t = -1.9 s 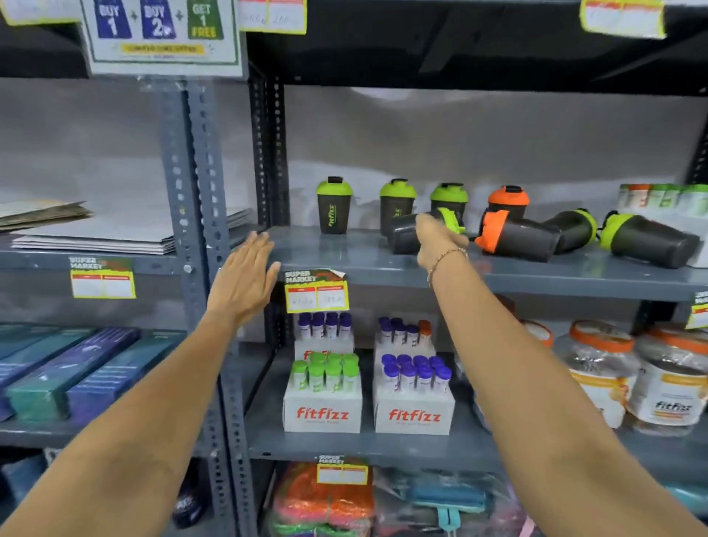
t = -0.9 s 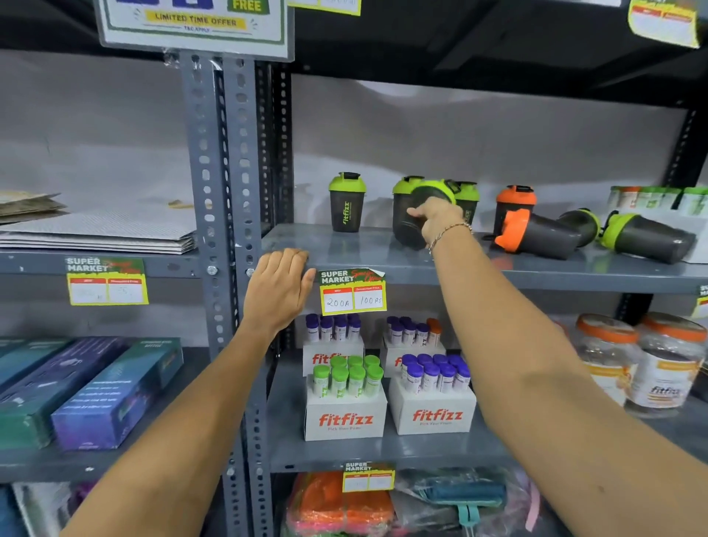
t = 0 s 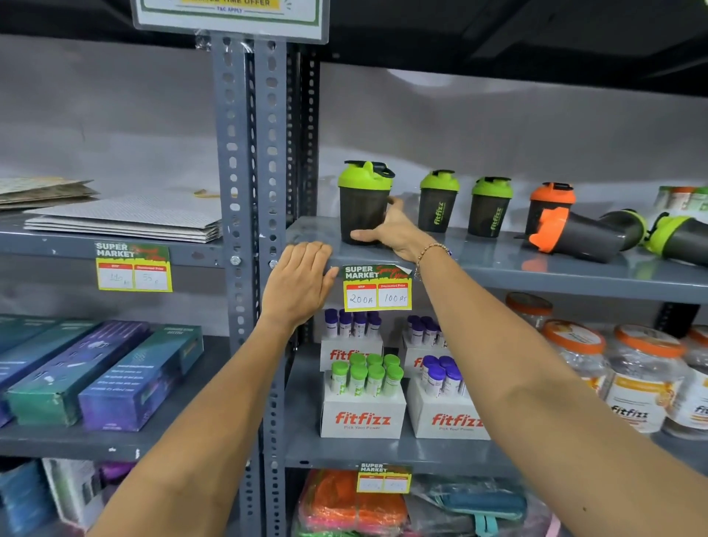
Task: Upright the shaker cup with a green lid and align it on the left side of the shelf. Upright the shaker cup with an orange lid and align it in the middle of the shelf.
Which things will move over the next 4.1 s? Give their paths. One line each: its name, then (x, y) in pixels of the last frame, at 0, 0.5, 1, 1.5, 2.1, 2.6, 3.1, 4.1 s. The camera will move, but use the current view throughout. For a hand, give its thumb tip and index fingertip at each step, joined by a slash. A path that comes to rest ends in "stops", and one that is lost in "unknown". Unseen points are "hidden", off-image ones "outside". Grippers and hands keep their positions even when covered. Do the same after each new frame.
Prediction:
black shaker cup with orange lid: (577, 236) (577, 236) (577, 236) (577, 236) (577, 236) (577, 236) (567, 235) (571, 210)
left hand: (332, 264)/(321, 251) (332, 263)/(320, 249) (334, 261)/(320, 249) (333, 261)/(320, 249) (332, 263)/(320, 249) (364, 259)/(357, 256) (488, 266)/(471, 272) (490, 262)/(469, 262)
right hand: (349, 242)/(384, 207) (355, 239)/(387, 206) (348, 239)/(382, 205) (349, 246)/(378, 211) (348, 248)/(372, 213) (410, 230)/(429, 208) (571, 236)/(568, 216) (571, 219)/(590, 204)

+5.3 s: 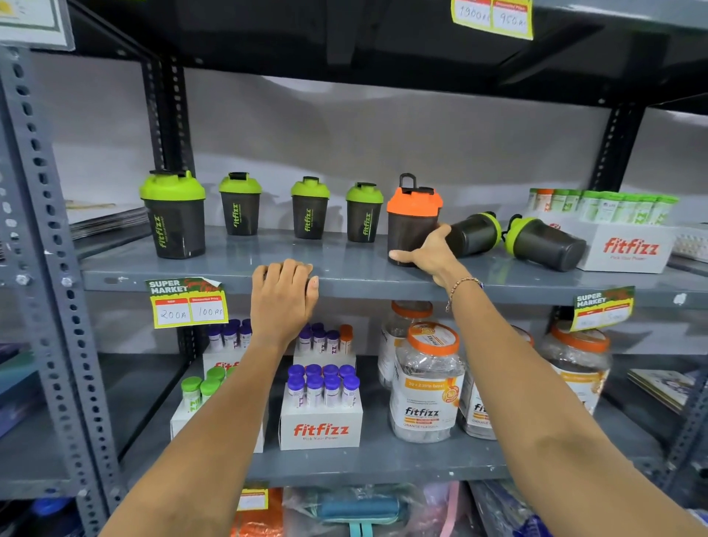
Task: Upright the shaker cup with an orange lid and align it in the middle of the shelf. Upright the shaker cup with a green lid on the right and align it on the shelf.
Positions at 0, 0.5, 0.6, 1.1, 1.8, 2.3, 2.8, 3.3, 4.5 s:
black shaker cup with green lid: (545, 244) (545, 244) (545, 244) (545, 244) (545, 244) (545, 244) (545, 244) (529, 241) (338, 194)
left hand: (309, 273)/(299, 272) (310, 272)/(298, 272) (309, 273)/(299, 272) (309, 273)/(299, 272) (309, 274)/(298, 274) (310, 274)/(299, 273) (311, 273)/(306, 273) (457, 283)/(443, 286) (230, 274)/(218, 281)
right hand: (388, 257)/(430, 232) (388, 254)/(430, 232) (396, 258)/(428, 234) (393, 258)/(424, 236) (400, 266)/(432, 235) (406, 267)/(437, 232) (457, 255)/(467, 236) (541, 228)/(560, 226) (306, 207)/(364, 195)

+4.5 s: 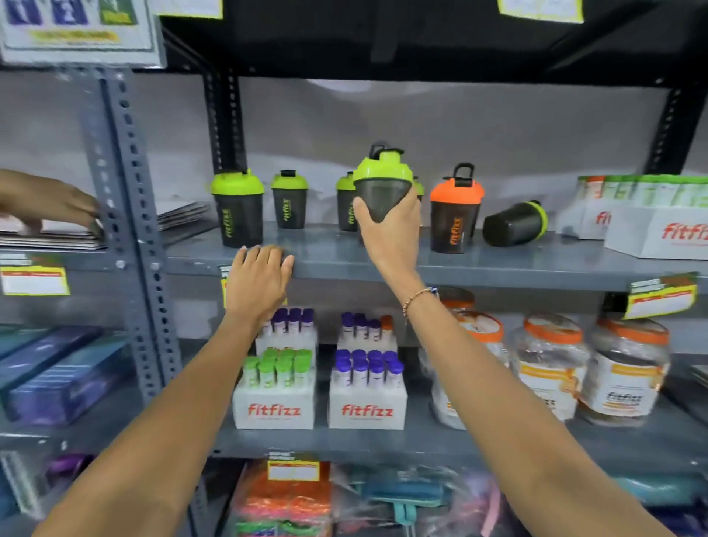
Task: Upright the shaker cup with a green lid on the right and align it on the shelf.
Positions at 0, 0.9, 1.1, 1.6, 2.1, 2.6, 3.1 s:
black shaker cup with green lid: (383, 186) (326, 210) (320, 208) (317, 209) (311, 207) (309, 209) (301, 210)
left hand: (288, 260)/(276, 267) (243, 260)/(243, 254) stops
right hand: (358, 196)/(411, 185) (307, 234)/(362, 212) (303, 234)/(356, 211) (306, 238)/(345, 215) (297, 237)/(350, 210) (302, 244)/(347, 211) (289, 246)/(344, 207)

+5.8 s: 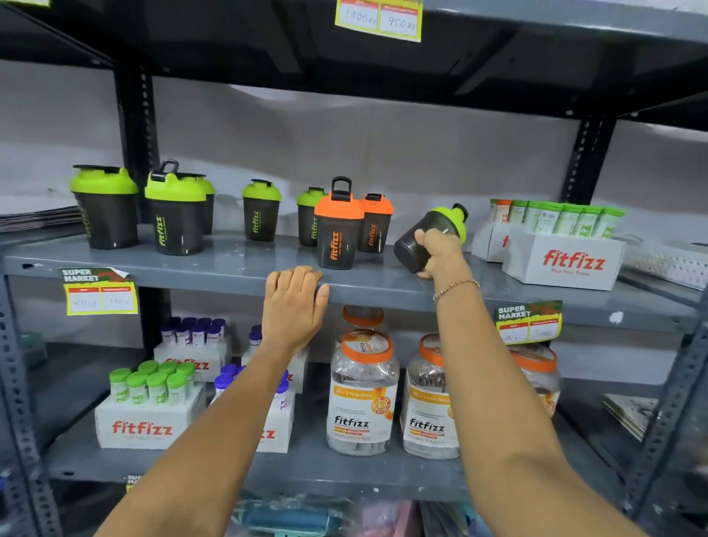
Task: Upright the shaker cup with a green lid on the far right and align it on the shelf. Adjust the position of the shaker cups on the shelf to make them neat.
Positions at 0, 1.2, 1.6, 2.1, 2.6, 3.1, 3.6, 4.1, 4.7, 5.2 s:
black shaker cup with orange lid: (338, 229) (338, 229) (338, 229) (338, 229) (338, 229) (338, 229) (338, 229) (340, 229) (374, 233) (372, 233)
black shaker cup with green lid: (430, 238) (264, 222) (263, 223) (261, 222) (263, 223) (259, 222) (250, 221) (262, 222) (310, 227) (307, 227)
left hand: (321, 283)/(313, 281) (198, 272)/(199, 264) (196, 273)/(198, 266) (197, 273)/(199, 265) (197, 274)/(199, 266) (199, 275)/(202, 266) (248, 242)/(223, 206) (269, 253)/(262, 235) (316, 255)/(310, 238) (312, 255)/(302, 235)
right hand: (413, 235)/(428, 234) (237, 250)/(291, 223) (243, 250)/(300, 226) (233, 250)/(293, 226) (242, 256)/(295, 230) (240, 257)/(292, 229) (319, 220)/(325, 212) (323, 258)/(344, 234) (365, 261)/(369, 241) (364, 260)/(372, 242)

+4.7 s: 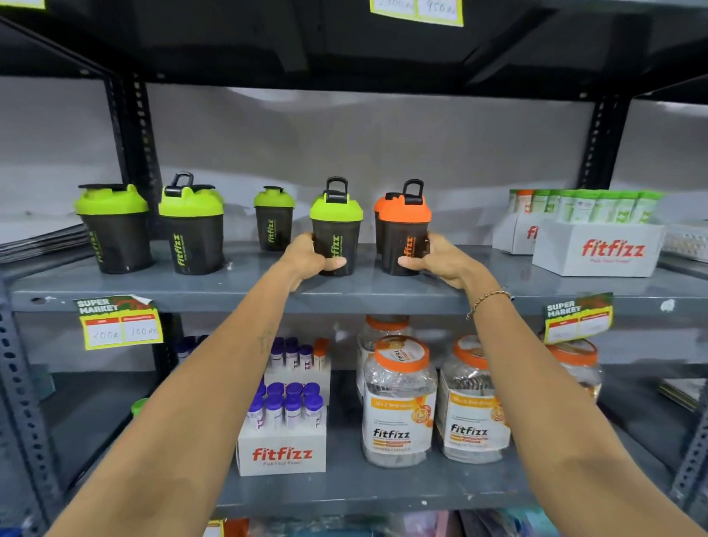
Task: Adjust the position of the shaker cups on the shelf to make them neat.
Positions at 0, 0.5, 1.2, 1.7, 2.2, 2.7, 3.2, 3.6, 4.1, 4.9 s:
black shaker cup with green lid: (115, 229) (115, 229) (115, 229) (115, 229) (116, 228) (134, 227) (169, 228) stops
black shaker cup with green lid: (193, 229) (193, 229) (193, 229) (193, 229) (194, 229) (218, 230) (246, 230) stops
left hand: (345, 263)/(335, 245) (340, 263)/(326, 243) (339, 263)/(320, 245) (266, 250)/(260, 251) (107, 251)/(65, 228) (131, 269)/(133, 248) (166, 267)/(155, 246) (172, 265)/(153, 244) stops
right hand: (398, 265)/(398, 244) (397, 264)/(401, 244) (394, 265)/(417, 240) (303, 252)/(300, 251) (180, 261)/(218, 243) (195, 263)/(253, 233) (223, 267)/(257, 247) (231, 266)/(261, 247) (235, 265)/(261, 248) (234, 263)/(262, 254)

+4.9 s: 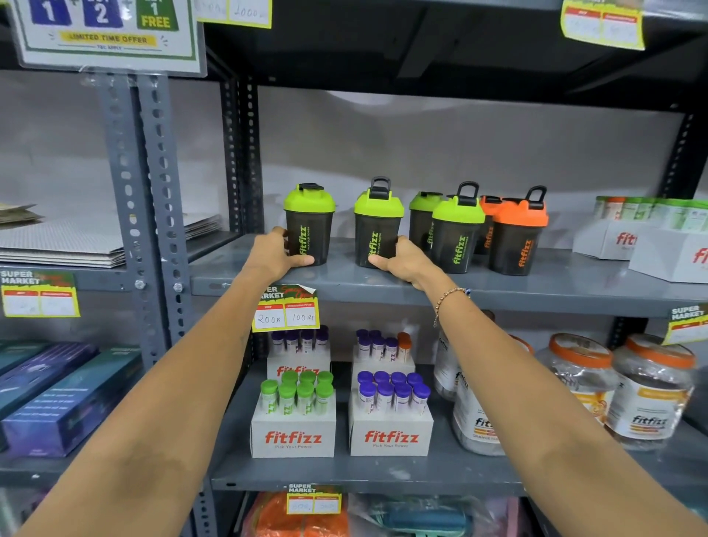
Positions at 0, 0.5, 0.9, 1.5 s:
left hand: (314, 260)/(288, 239) (362, 242)/(351, 239) (473, 258)/(443, 230) (461, 260)/(431, 251)
right hand: (368, 258)/(385, 250) (432, 242)/(434, 239) (526, 247)/(549, 239) (513, 271)/(520, 248)

